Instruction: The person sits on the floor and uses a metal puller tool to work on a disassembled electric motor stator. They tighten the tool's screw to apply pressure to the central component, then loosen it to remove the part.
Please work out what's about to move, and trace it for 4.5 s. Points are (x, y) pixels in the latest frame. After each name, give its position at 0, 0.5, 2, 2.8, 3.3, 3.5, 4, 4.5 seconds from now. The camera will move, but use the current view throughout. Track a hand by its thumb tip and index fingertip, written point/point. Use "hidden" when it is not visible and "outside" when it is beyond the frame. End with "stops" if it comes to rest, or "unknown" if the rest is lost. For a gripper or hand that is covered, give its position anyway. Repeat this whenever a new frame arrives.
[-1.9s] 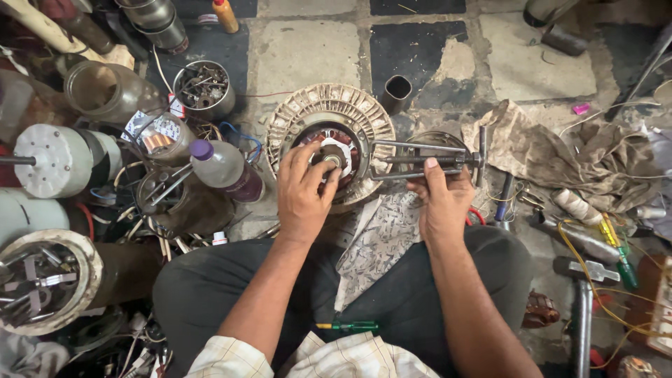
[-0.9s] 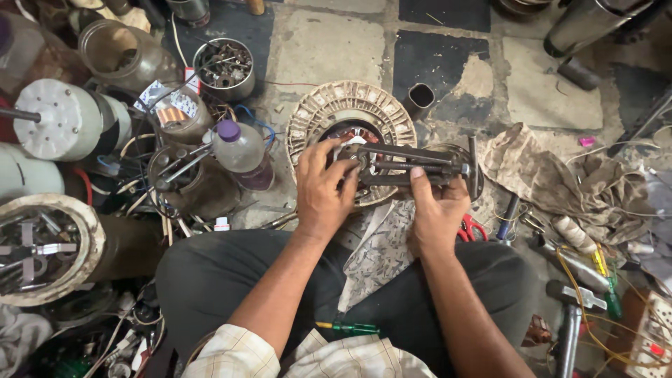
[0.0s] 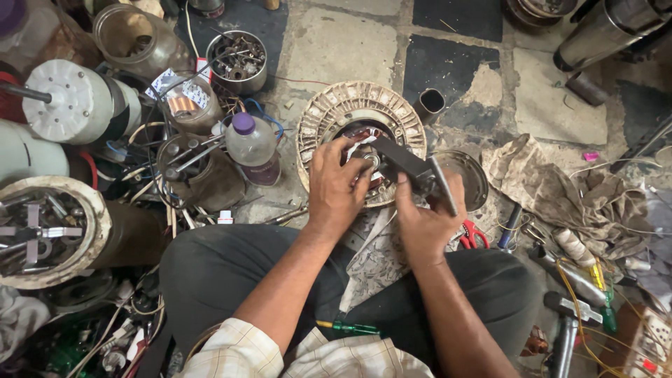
metal bearing puller with T-handle: (410, 166) (420, 167) (431, 162) (432, 159) stops
left hand: (367, 175)/(367, 162) (369, 175)/(368, 161) (367, 185)/(371, 158) (372, 182)/(379, 155) (387, 175)/(384, 154) (383, 171)/(385, 153) (384, 159)/(385, 141) (384, 163)/(386, 142)
right hand: (402, 177)/(423, 171) (413, 176)/(434, 166) (432, 165)/(435, 160) (424, 163)/(434, 155) (430, 158)/(434, 154) (432, 155)/(437, 151) (431, 155)/(436, 152) (428, 157)/(432, 156)

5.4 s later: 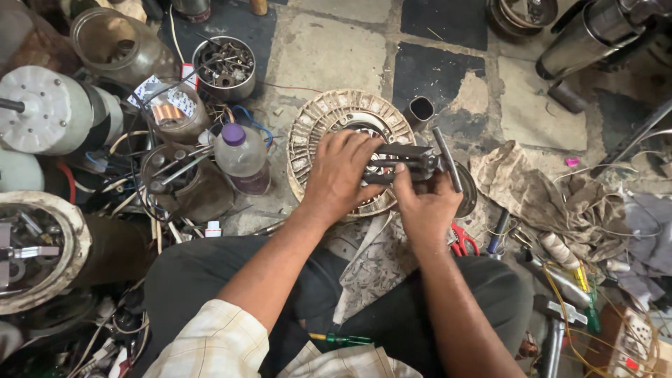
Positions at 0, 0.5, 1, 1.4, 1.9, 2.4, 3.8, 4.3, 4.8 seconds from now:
left hand: (377, 190)/(379, 136) (381, 186)/(385, 139) (379, 186)/(380, 137) (379, 194)/(373, 139) (380, 189)/(373, 139) (377, 189)/(367, 158) (375, 186)/(376, 139) stops
right hand: (401, 169)/(412, 162) (439, 190)/(448, 149) (435, 183)/(420, 144) (439, 182)/(427, 143) (442, 182)/(431, 143) (437, 184)/(424, 145) (453, 194)/(432, 143) (437, 175)/(451, 184) (448, 192)/(449, 145)

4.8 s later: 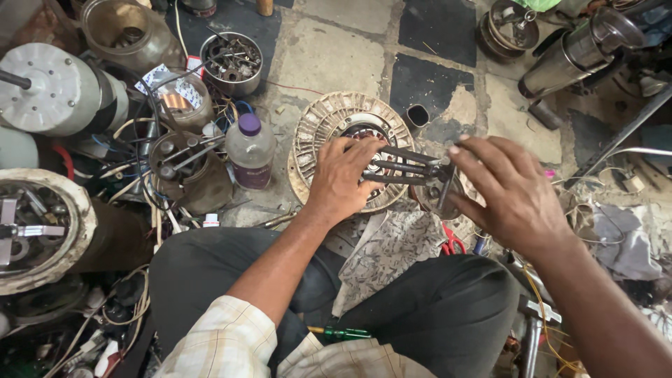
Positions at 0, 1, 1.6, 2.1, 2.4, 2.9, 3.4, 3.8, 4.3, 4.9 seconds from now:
left hand: (379, 188)/(383, 141) (380, 185)/(384, 140) (380, 186)/(383, 140) (381, 184)/(382, 139) (380, 186)/(382, 139) (378, 187)/(383, 141) (380, 187)/(383, 141) (379, 187)/(383, 141) (379, 187)/(382, 143) (383, 196)/(400, 147)
right hand: (452, 193)/(456, 149) (444, 203)/(442, 162) (460, 173)/(450, 138) (442, 185)/(434, 162) (451, 188)/(432, 174) (438, 185)/(442, 161) (456, 163)/(458, 130) (438, 200)/(440, 152) (424, 184)/(447, 151) (451, 180)/(456, 164)

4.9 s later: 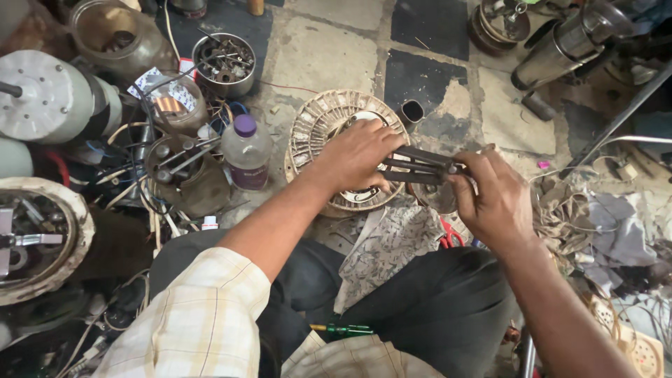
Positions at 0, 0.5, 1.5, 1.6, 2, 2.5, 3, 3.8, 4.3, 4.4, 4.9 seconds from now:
left hand: (384, 191)/(400, 142) (386, 191)/(397, 148) (401, 194)/(399, 149) (401, 194)/(399, 147) (406, 195)/(400, 151) (406, 194)/(402, 154) (403, 187)/(397, 147) stops
right hand: (450, 172)/(455, 157) (448, 181)/(443, 159) (473, 201)/(456, 163) (474, 205)/(417, 182) (452, 187)/(413, 178) (419, 205)/(428, 153) (435, 176)/(462, 156) (489, 166)/(490, 137) (443, 194)/(448, 144) (451, 163)/(457, 133) (459, 200)/(450, 162)

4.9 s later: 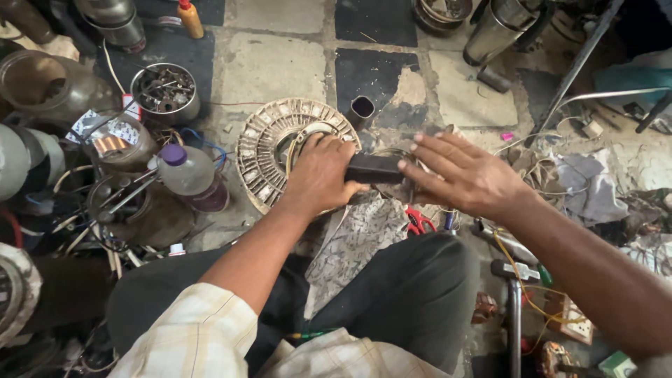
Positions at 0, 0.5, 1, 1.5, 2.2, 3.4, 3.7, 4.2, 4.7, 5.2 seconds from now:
metal bearing puller with T-handle: (377, 169) (374, 167) (384, 164) (376, 169) (378, 160) (371, 164) (369, 173) (376, 171) (361, 183) (375, 181)
motor stator with copper windings: (318, 159) (317, 155) (323, 159) (321, 156) (317, 155) (319, 158) (327, 171) (324, 164) (312, 175) (311, 171)
round cream ribbed fan housing: (299, 156) (297, 150) (301, 156) (304, 154) (297, 153) (299, 157) (306, 166) (304, 162) (295, 173) (291, 172)
left hand: (365, 192)/(350, 153) (362, 189)/(352, 152) (367, 185)/(355, 148) (367, 192)/(350, 154) (363, 181)/(350, 147) (362, 185)/(353, 150) (322, 187)/(326, 140) (362, 195)/(359, 144) (361, 191)/(357, 167) (350, 190)/(348, 161)
right hand: (416, 195)/(398, 160) (398, 173)/(399, 152) (442, 160)/(429, 130) (418, 198)/(402, 175) (416, 132)/(409, 134) (393, 146)/(398, 150) (398, 157)/(398, 150) (397, 164)/(409, 144) (396, 181)/(384, 186) (416, 188)/(398, 179)

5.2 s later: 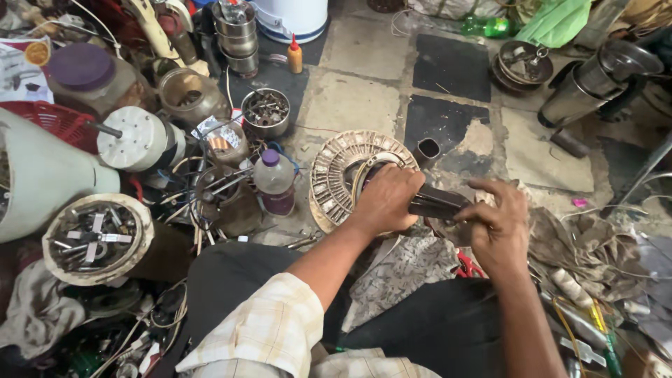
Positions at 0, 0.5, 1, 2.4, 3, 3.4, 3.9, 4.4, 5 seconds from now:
metal bearing puller with T-handle: (439, 204) (438, 204) (444, 202) (434, 207) (471, 223) (468, 219) (466, 220) stops
motor stator with copper windings: (381, 185) (378, 184) (381, 186) (379, 186) (388, 180) (392, 177) (398, 188) (391, 184) (393, 184)
round cream ribbed fan housing: (363, 183) (362, 183) (365, 181) (364, 183) (374, 179) (379, 178) stops
left hand: (412, 209)/(417, 182) (411, 215)/(414, 183) (413, 216)/(417, 186) (414, 225)/(424, 187) (395, 202)/(405, 185) (404, 203)/(406, 186) (389, 159)/(385, 155) (408, 209)/(407, 191) (409, 209)/(408, 192)
right hand: (479, 218)/(464, 204) (469, 219)/(464, 197) (474, 212)/(471, 199) (446, 205)/(436, 202) (493, 218)/(477, 207) (492, 212)/(475, 204) (490, 212)/(475, 202) (484, 211)/(470, 203) (485, 211)/(470, 203)

